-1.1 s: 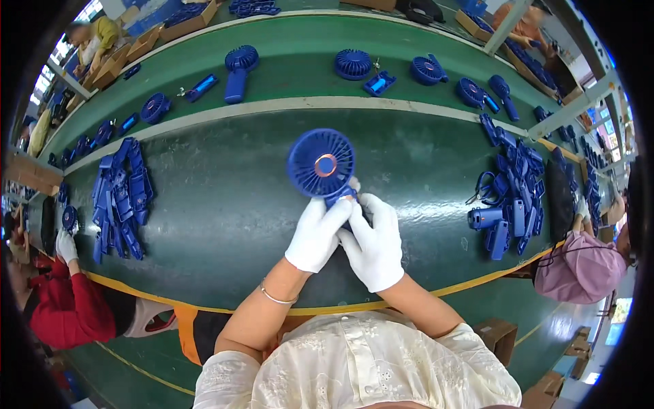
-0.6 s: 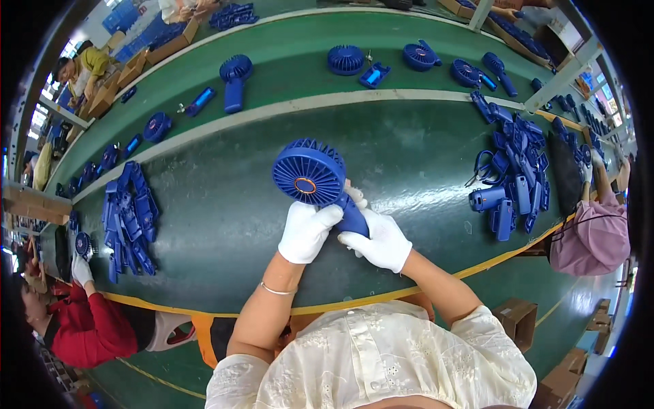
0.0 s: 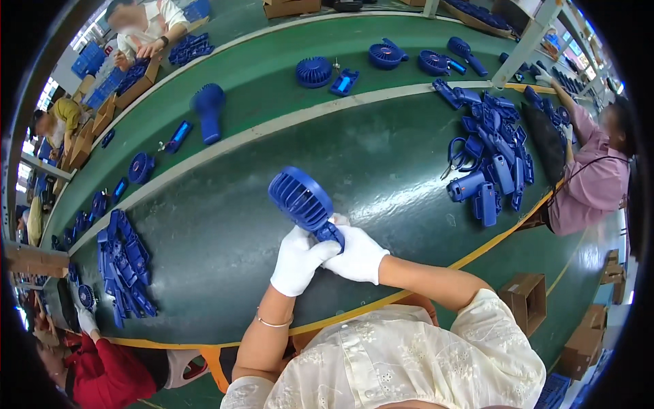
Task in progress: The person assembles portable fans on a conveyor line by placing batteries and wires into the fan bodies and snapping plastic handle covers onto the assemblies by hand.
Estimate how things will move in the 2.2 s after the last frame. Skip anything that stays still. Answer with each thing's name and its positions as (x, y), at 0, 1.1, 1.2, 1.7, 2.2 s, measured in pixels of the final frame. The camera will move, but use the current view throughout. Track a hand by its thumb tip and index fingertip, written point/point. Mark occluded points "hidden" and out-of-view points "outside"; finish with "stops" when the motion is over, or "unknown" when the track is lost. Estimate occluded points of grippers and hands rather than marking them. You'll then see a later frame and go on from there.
blue portable fan: (308, 208) (280, 210) (285, 208) (312, 215) (321, 213)
blue plastic handle cover: (331, 236) hidden hidden (399, 175) (399, 175)
left hand: (337, 247)/(332, 216) (279, 211)/(313, 204) (282, 212)/(320, 204) (309, 214)/(329, 219) (317, 221)/(331, 221)
right hand: (318, 257)/(316, 249) (302, 229)/(310, 216) (312, 234)/(318, 229) (338, 233)/(330, 223) (340, 230)/(338, 223)

